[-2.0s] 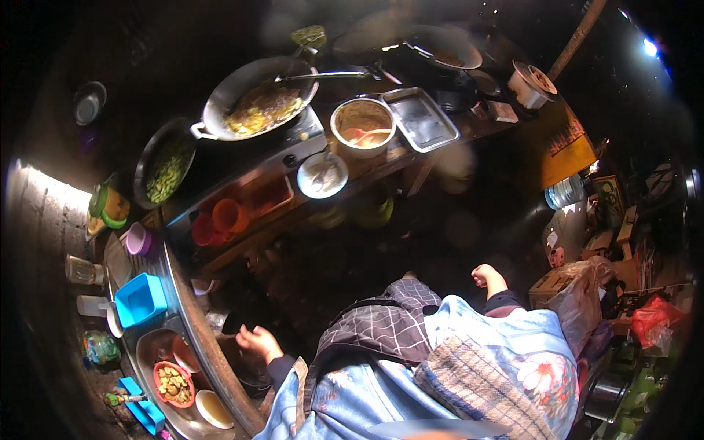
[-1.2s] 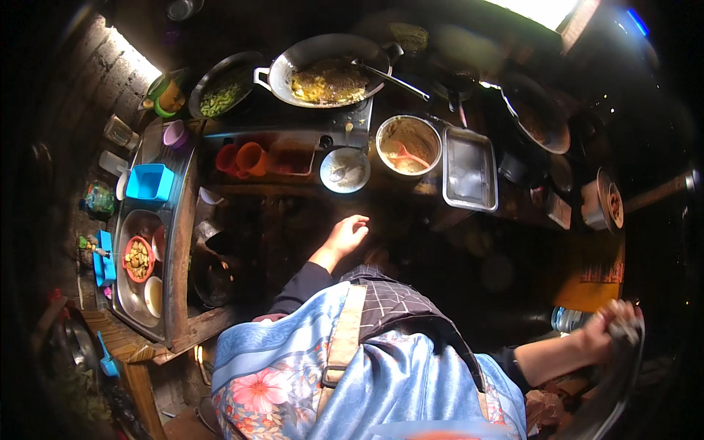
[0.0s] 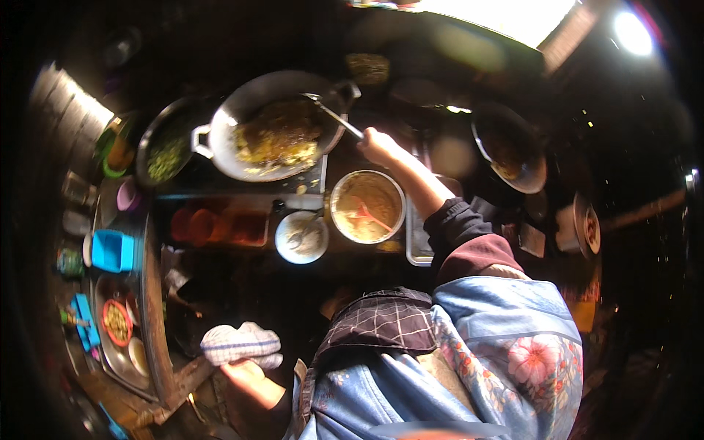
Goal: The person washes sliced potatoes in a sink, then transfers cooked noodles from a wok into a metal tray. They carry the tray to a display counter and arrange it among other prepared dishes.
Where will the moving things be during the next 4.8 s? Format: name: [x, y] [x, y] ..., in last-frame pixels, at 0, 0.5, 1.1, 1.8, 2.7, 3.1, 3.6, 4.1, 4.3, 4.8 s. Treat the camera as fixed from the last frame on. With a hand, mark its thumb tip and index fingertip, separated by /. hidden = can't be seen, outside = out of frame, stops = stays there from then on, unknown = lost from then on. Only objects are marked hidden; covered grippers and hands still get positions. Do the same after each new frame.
checkered cloth: [242, 345] [334, 248] [413, 148] [420, 166] [393, 295] [359, 340] [333, 341] [332, 324] [333, 315] [284, 296]
deep two-handled metal wok: [509, 147] [509, 147] [514, 149] [506, 148] [494, 229] [467, 268] [470, 271] [507, 268] [525, 268] [530, 263]
long metal spatula: [330, 112] [534, 139] [554, 173] [548, 174] [538, 179] [499, 201] [475, 210] [471, 216] [472, 222] [476, 224]
left hand: [216, 358]/[215, 335] [405, 243]/[406, 218] [471, 151]/[468, 141] [477, 155]/[473, 155] [478, 286]/[473, 283] [455, 334]/[450, 333] [449, 334]/[442, 332] [482, 319]/[472, 322] [496, 311]/[486, 316] [474, 300]/[462, 302]
right hand: [360, 145]/[368, 140] [546, 180]/[541, 183] [558, 207]/[554, 210] [553, 209]/[550, 212] [557, 210]/[552, 206] [531, 216]/[526, 208] [502, 225]/[497, 217] [497, 233]/[493, 225] [497, 238]/[493, 230] [503, 241]/[500, 232]

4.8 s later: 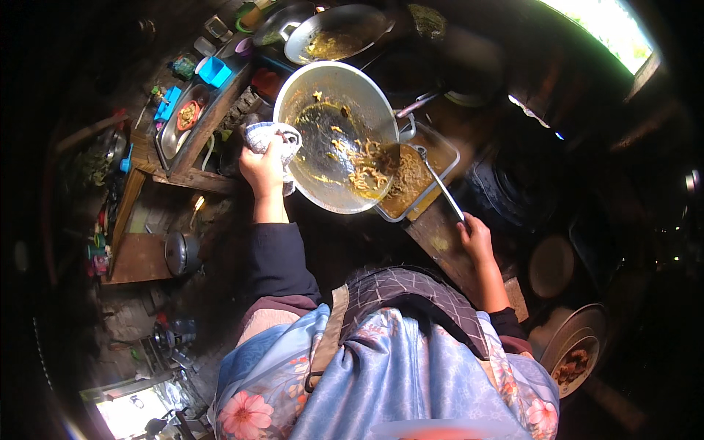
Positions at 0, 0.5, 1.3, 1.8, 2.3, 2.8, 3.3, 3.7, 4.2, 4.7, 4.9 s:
checkered cloth: [274, 140] [271, 147] [267, 144] [264, 145] [265, 143] [265, 143] [211, 180] [300, 137] [457, 143] [444, 166] [445, 145]
deep two-handled metal wok: [336, 136] [333, 151] [320, 144] [317, 145] [320, 144] [319, 140] [298, 148] [404, 129] [524, 154] [514, 147] [516, 142]
long metal spatula: [432, 174] [377, 145] [387, 188] [404, 181] [411, 182] [427, 175] [451, 170] [481, 208] [571, 242] [579, 230] [575, 221]
left hand: [277, 135]/[272, 133] [274, 142]/[268, 141] [269, 140]/[262, 138] [268, 140]/[261, 139] [268, 139]/[261, 138] [267, 139]/[258, 137] [210, 171]/[205, 167] [290, 132]/[288, 122] [461, 144]/[459, 137] [448, 165]/[446, 157] [450, 145]/[449, 139]
right hand: [459, 224]/[463, 213] [420, 190]/[416, 173] [438, 220]/[436, 212] [444, 227]/[441, 213] [447, 231]/[444, 216] [467, 222]/[463, 208] [465, 227]/[462, 219] [489, 249]/[479, 245] [560, 272]/[558, 265] [571, 253]/[570, 246] [570, 251]/[567, 246]

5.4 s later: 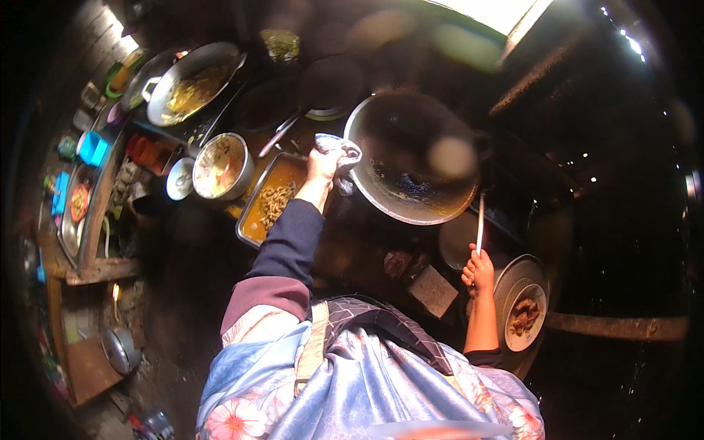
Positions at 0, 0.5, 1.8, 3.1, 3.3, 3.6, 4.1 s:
long metal spatula: [481, 218] [500, 161] [422, 162] [456, 187] [419, 163] [402, 158] [449, 139]
right hand: [477, 250]/[474, 245] [533, 180]/[531, 178] [468, 169]/[468, 172] [498, 179]/[495, 180] [466, 176]/[464, 175] [446, 182]/[444, 179] [486, 150]/[481, 147]

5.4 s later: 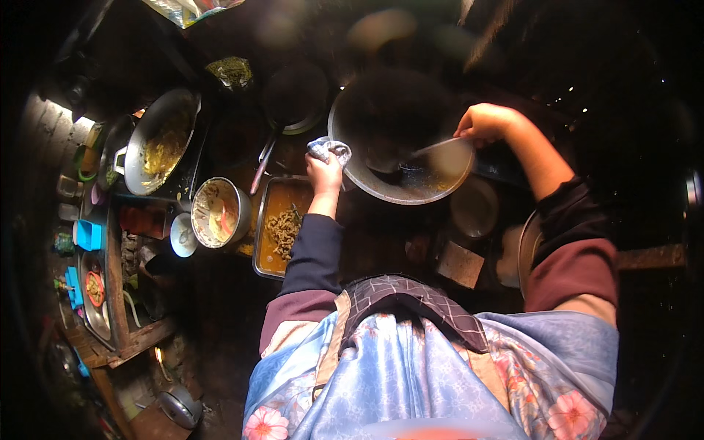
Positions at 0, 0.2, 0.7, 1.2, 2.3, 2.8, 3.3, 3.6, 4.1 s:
checkered cloth: [329, 152] [329, 154] [328, 145] [325, 144] [326, 148] [284, 207] [223, 338] [294, 329] [307, 319]
deep two-handled metal wok: [401, 136] [401, 135] [400, 136] [400, 136] [392, 135] [369, 149] stops
long metal spatula: [427, 150] [449, 124] [454, 87] [457, 92] [396, 142] [365, 90] [313, 212] [399, 156] [407, 167]
left hand: [331, 152]/[314, 151] [331, 153]/[315, 152] [329, 145]/[313, 143] [327, 143]/[312, 140] [326, 150]/[308, 144] [274, 203]/[275, 203] [225, 333]/[219, 328] [289, 310]/[288, 313] [300, 297]/[302, 291]
right hand: [467, 137]/[465, 136] [485, 115]/[482, 112] [481, 90]/[483, 87] [482, 95]/[481, 92] [432, 164]/[435, 163] [427, 159]/[424, 143] [391, 252]/[384, 235] [445, 218]/[446, 200] [446, 216]/[442, 198]

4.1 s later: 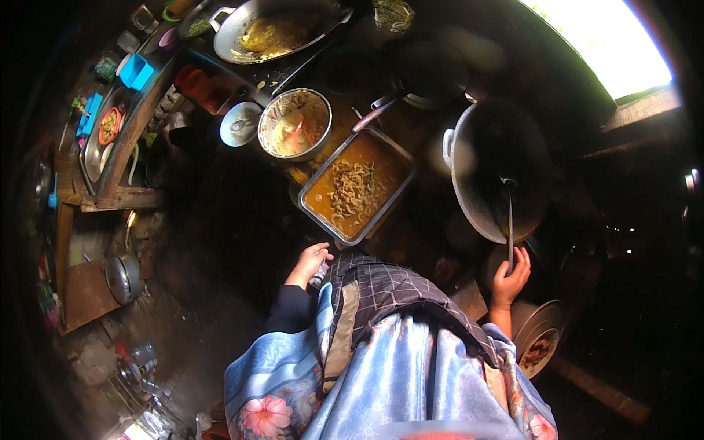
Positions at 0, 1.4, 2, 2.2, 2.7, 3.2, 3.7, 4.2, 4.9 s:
checkered cloth: [320, 273] [304, 292] [328, 354] [345, 338] [363, 317] hidden hidden hidden outside
long metal spatula: [510, 207] [490, 238] [490, 238] [490, 238] hidden hidden hidden hidden hidden
rectangular metal tray: [357, 184] [333, 222] [318, 297] [322, 281] [323, 273] [311, 288] [251, 360] [217, 417] outside
left hand: [327, 250]/[330, 244] [308, 274]/[305, 262] [320, 337]/[314, 330] [337, 324]/[329, 320] [350, 311]/[339, 309] [347, 312]/[333, 314] [298, 360]/[289, 363] [258, 414]/[252, 414] outside
right hand: [506, 261]/[513, 247] [404, 197]/[399, 177] [378, 240]/[365, 223] [369, 222]/[355, 208] [338, 204]/[322, 201] [293, 223]/[276, 229] [216, 301]/[207, 311] [181, 368]/[178, 376] [175, 436]/[178, 439]

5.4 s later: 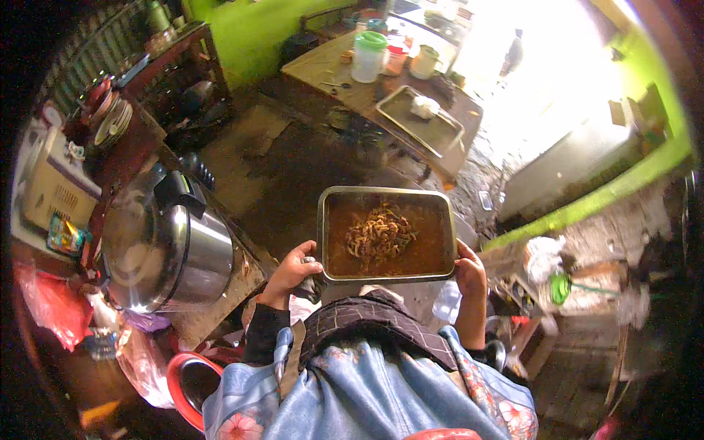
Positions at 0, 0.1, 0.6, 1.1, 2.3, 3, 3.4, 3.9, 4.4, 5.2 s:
checkered cloth: [308, 288] [310, 266] [286, 182] [227, 126] [231, 29] [281, 7] [309, 6] [344, 1] outside outside
rectangular metal tray: [386, 234] [382, 208] [323, 124] [260, 83] [266, 17] [314, 0] [337, 4] [370, 2] [395, 3] [421, 1]
left hand: [321, 267]/[323, 251] [320, 245]/[321, 229] [285, 161]/[278, 155] [226, 112]/[224, 112] [237, 25]/[240, 23] [286, 4]/[290, 3] [315, 4]/[319, 3] outside/[352, 0] outside outside
right hand: [460, 261]/[452, 237] [456, 229]/[444, 206] [384, 116]/[373, 108] [309, 70]/[302, 69] [286, 21]/[291, 19] [330, 3]/[336, 4] [350, 10]/[356, 10] [384, 8]/[389, 9] [407, 10]/[411, 12] [431, 8]/[434, 9]

